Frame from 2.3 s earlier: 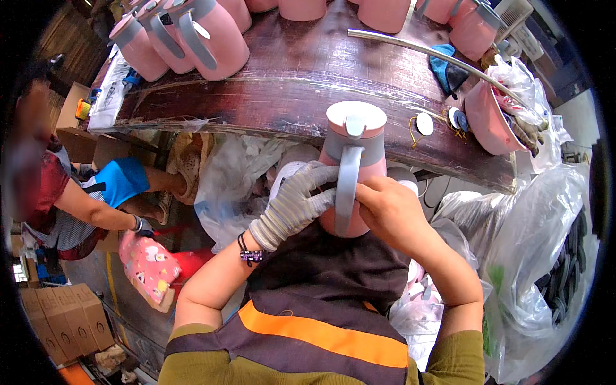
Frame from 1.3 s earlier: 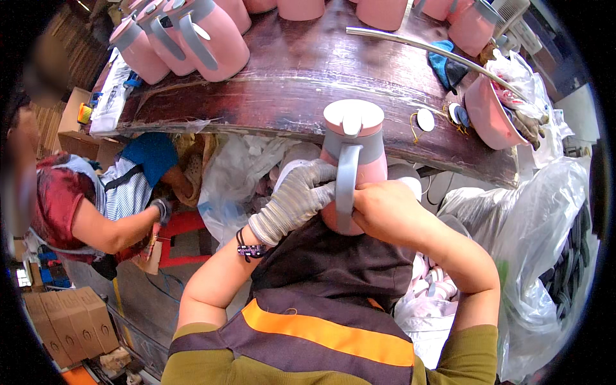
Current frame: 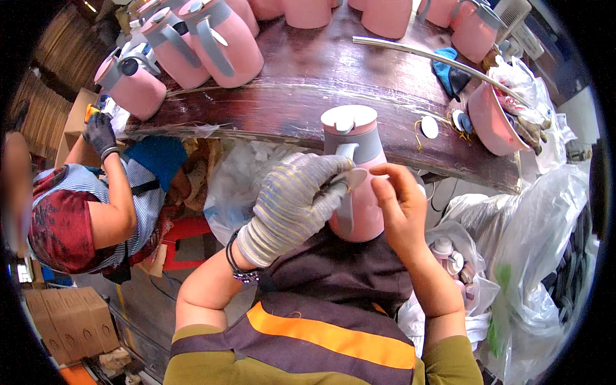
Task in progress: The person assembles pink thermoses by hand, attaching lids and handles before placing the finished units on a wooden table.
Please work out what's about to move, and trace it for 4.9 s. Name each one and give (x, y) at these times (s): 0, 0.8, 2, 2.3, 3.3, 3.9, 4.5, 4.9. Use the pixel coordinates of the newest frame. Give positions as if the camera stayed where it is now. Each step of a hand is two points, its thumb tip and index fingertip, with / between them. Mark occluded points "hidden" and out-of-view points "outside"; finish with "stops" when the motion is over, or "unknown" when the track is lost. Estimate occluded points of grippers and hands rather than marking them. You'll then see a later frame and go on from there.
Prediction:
pink thermos with gray handle: (354, 175) (286, 78) (200, 70) stops
pink thermos with gray handle: (308, 12) (308, 12) (343, 168) (379, 246) (381, 248) (367, 235) (371, 188) (380, 191)
gray round thermos base: hidden hidden hidden hidden hidden (574, 250) (447, 186) (442, 196)
round tag with yellow string: (352, 179) (251, 97) (196, 77) (185, 73) stops
left hand: (346, 190)/(348, 169) (316, 193)/(316, 176) (257, 121)/(269, 107) (323, 207)/(322, 166) (318, 202)/(316, 173) (307, 188)/(307, 167) (280, 173)/(294, 168) (280, 171)/(296, 170)
right hand: (362, 190)/(360, 182) (277, 126)/(265, 127) (338, 110)/(335, 131) (457, 193)/(457, 185) (543, 225)/(541, 230) (586, 255)/(583, 257) (445, 209)/(449, 193) (443, 234)/(440, 208)

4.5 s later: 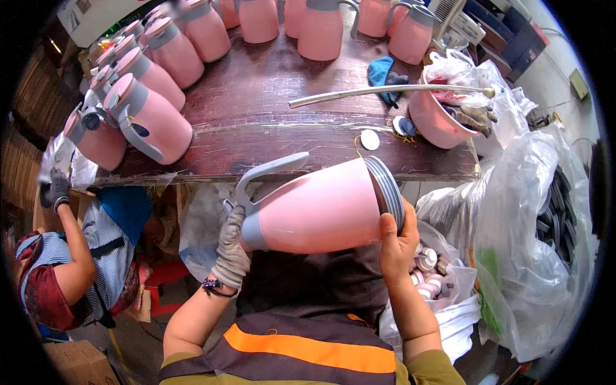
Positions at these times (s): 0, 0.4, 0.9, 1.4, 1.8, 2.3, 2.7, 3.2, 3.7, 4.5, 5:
pink thermos with gray handle: (313, 210) (311, 213) (309, 212) (312, 210) (315, 206) (315, 204) (318, 205) (304, 135) (304, 128) stops
gray round thermos base: (387, 193) (381, 203) (374, 198) (388, 206) (379, 231) (375, 224) (391, 236) hidden hidden hidden hidden
round tag with yellow string: (370, 140) (370, 140) (370, 140) (370, 140) (370, 140) (370, 140) (370, 140) (365, 138) (359, 142) (358, 136) (346, 150)
left hand: (234, 209)/(248, 202) (235, 207)/(250, 204) (236, 208)/(253, 207) (242, 232)/(225, 175) (212, 174)/(240, 171) (253, 216)/(258, 199) (242, 218)/(253, 196) (286, 182)/(284, 162) (261, 156)/(290, 156) (273, 148)/(290, 145) (297, 162)/(291, 107)
right hand: (387, 214)/(392, 198) (387, 237)/(383, 214) (381, 239)/(380, 215) (397, 215)/(380, 208) (354, 282)/(364, 254) (370, 259)/(365, 242) (379, 222)/(379, 208) (364, 149)/(377, 139) (360, 143)/(369, 132) (367, 141)/(363, 131) (356, 157)/(357, 142)

